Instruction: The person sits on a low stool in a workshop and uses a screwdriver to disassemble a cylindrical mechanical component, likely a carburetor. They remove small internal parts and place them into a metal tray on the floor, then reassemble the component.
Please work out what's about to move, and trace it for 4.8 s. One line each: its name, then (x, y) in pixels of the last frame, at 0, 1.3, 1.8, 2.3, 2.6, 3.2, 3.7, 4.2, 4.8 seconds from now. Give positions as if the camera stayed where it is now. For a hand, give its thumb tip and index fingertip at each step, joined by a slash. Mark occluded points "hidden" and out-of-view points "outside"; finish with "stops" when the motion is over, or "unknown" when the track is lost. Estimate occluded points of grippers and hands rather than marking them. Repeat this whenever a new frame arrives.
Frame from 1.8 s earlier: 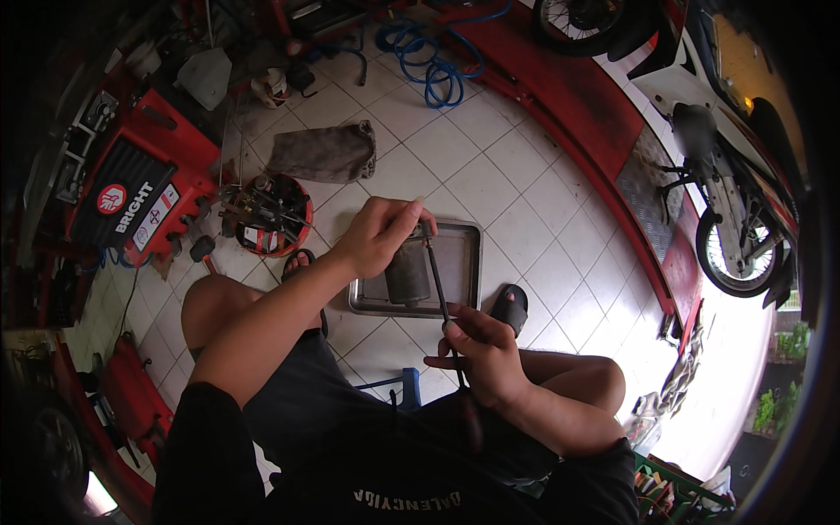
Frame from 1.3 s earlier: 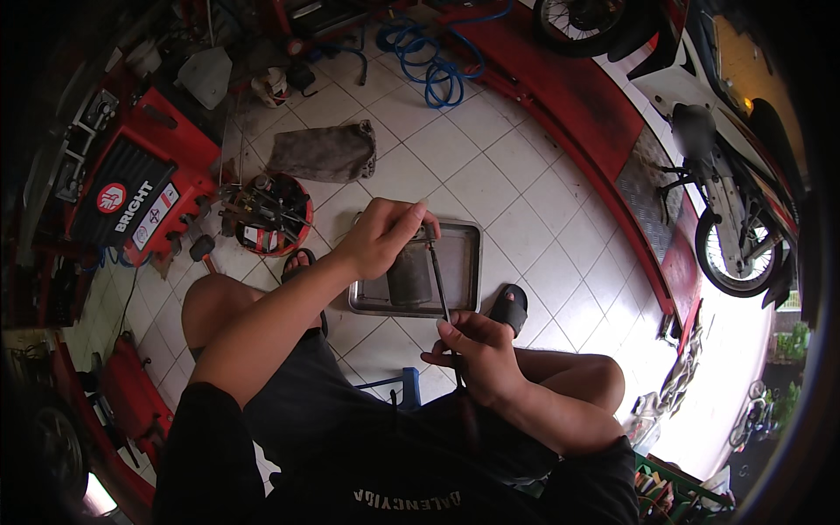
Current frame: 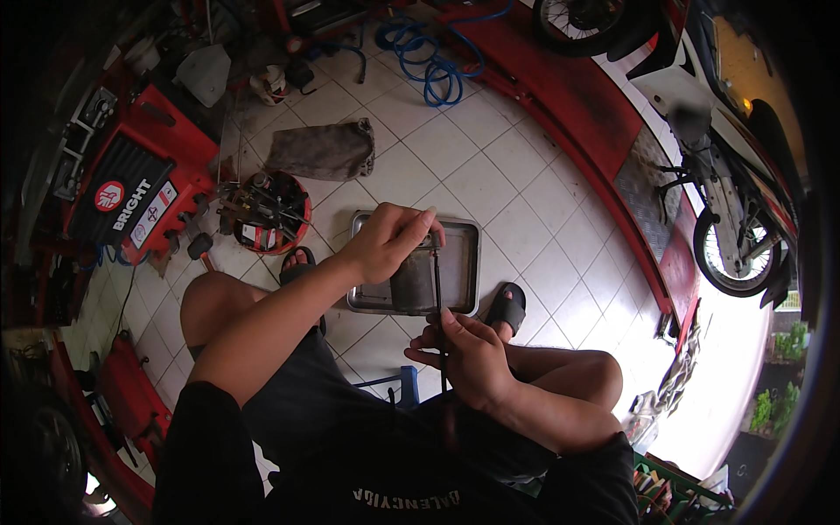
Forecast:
cylindrical metal motor: (413, 278) (410, 286) (412, 288) (409, 296) (412, 286) (408, 285) (408, 287) (408, 286) (403, 269)
long red-handled screwdriver: (441, 345) (432, 352) (434, 354) (432, 363) (431, 357) (433, 344) (431, 350) (427, 353) (441, 335)
left hand: (435, 215)/(437, 246) (436, 226)/(433, 258) (437, 230)/(434, 262) (444, 241)/(440, 271) (436, 225)/(432, 258) (430, 221)/(432, 254) (437, 228)/(434, 256) (431, 225)/(433, 255) (418, 203)/(420, 233)
right hand: (441, 316)/(431, 324) (423, 368)/(423, 338) (430, 361)/(427, 338) (426, 363)/(428, 334) (425, 362)/(426, 346) (429, 347)/(422, 345) (421, 352)/(419, 330) (435, 329)/(416, 321) (432, 388)/(435, 380)

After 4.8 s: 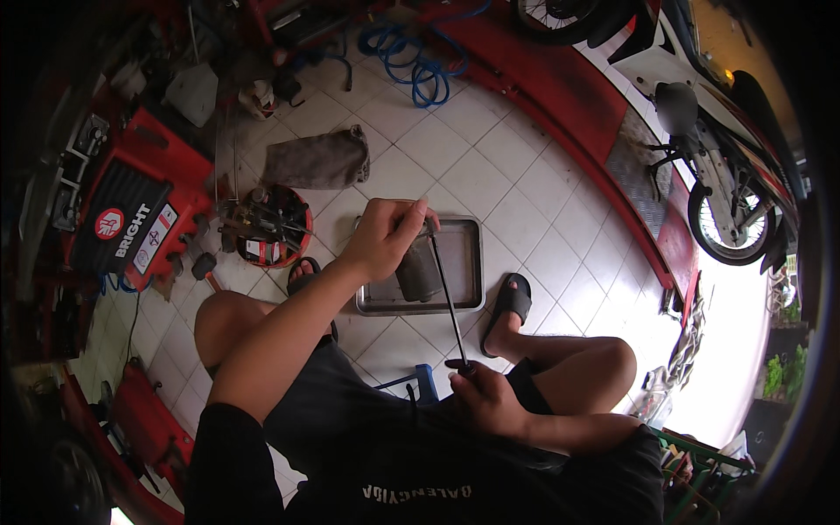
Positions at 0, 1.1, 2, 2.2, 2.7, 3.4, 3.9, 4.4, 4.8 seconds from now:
cylindrical metal motor: (416, 266) (388, 252) (383, 254) (385, 257) (380, 245) (291, 156) (218, 173) (235, 166) (243, 175)
long red-handled screwdriver: (455, 328) (508, 369) (494, 378) (456, 382) (444, 360) (469, 283) (420, 263) (441, 255) (441, 255)
left hand: (425, 202)/(429, 231) (391, 198)/(392, 199) (388, 204)/(387, 206) (393, 211)/(391, 210) (383, 197)/(383, 197) (233, 160)/(251, 148) (211, 163)/(233, 149) (226, 153)/(252, 146) (233, 157)/(259, 151)
right hand: (453, 380)/(454, 372) (511, 359)/(516, 322) (507, 361)/(491, 331) (513, 362)/(490, 344) (513, 342)/(498, 320) (458, 299)/(464, 298) (423, 292)/(427, 280) (378, 299)/(375, 299) (373, 298)/(373, 301)

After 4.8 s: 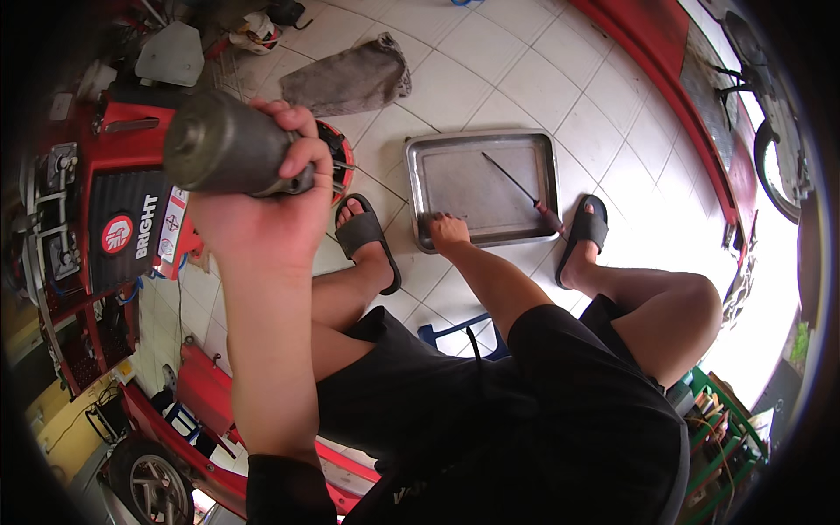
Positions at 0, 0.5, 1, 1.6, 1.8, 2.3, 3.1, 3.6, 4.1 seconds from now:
cylindrical metal motor: (234, 148) (324, 134) (431, 169) (308, 155) (289, 183) (300, 155) (492, 163) (544, 164) (540, 165)
small screw: hidden (490, 188) (478, 202) (468, 213) (466, 218) (482, 223) (574, 252) hidden hidden
left hand: (210, 128)/(248, 104) (293, 89)/(348, 80) (399, 114)/(452, 121) (278, 129)/(334, 107) (251, 146)/(315, 122) (282, 122)/(336, 92) (453, 105)/(510, 119) (492, 92)/(554, 118) (486, 93)/(553, 120)
right hand: (435, 229)/(436, 231) (474, 191)/(470, 191) (505, 215)/(493, 203) (478, 223)/(482, 216) (461, 221)/(468, 216) (477, 216)/(475, 213) (576, 260)/(583, 230) (570, 216)/(580, 190) (563, 216)/(577, 189)

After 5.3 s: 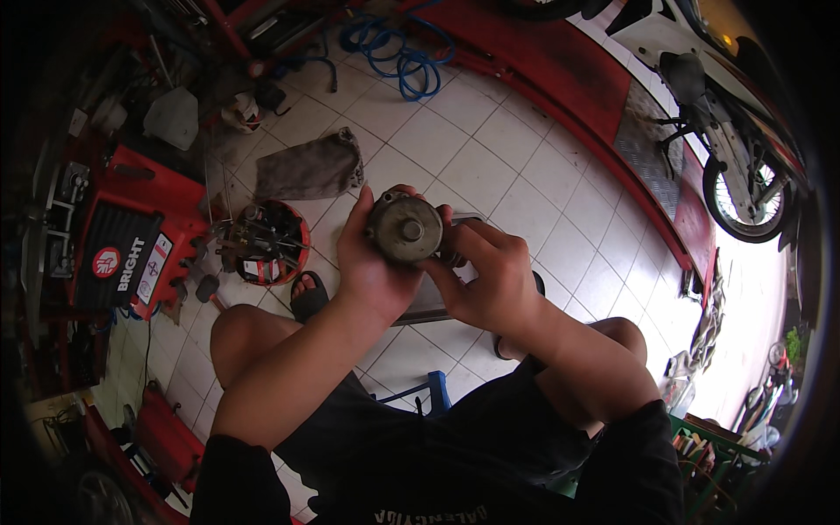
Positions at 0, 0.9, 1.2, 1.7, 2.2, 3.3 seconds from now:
cylindrical metal motor: (406, 227) (376, 152) (379, 150) (379, 154) (377, 158) (376, 168)
small screw: hidden (404, 189) (408, 188) (410, 198) (406, 201) (404, 207)
left hand: (363, 187)/(409, 194) (350, 158)/(385, 140) (350, 156)/(387, 137) (345, 155)/(386, 139) (338, 156)/(385, 138) (345, 158)/(389, 149)
right hand: (432, 267)/(443, 242) (420, 197)/(421, 192) (423, 198)/(427, 191) (418, 211)/(427, 196) (414, 214)/(421, 199) (411, 220)/(420, 207)

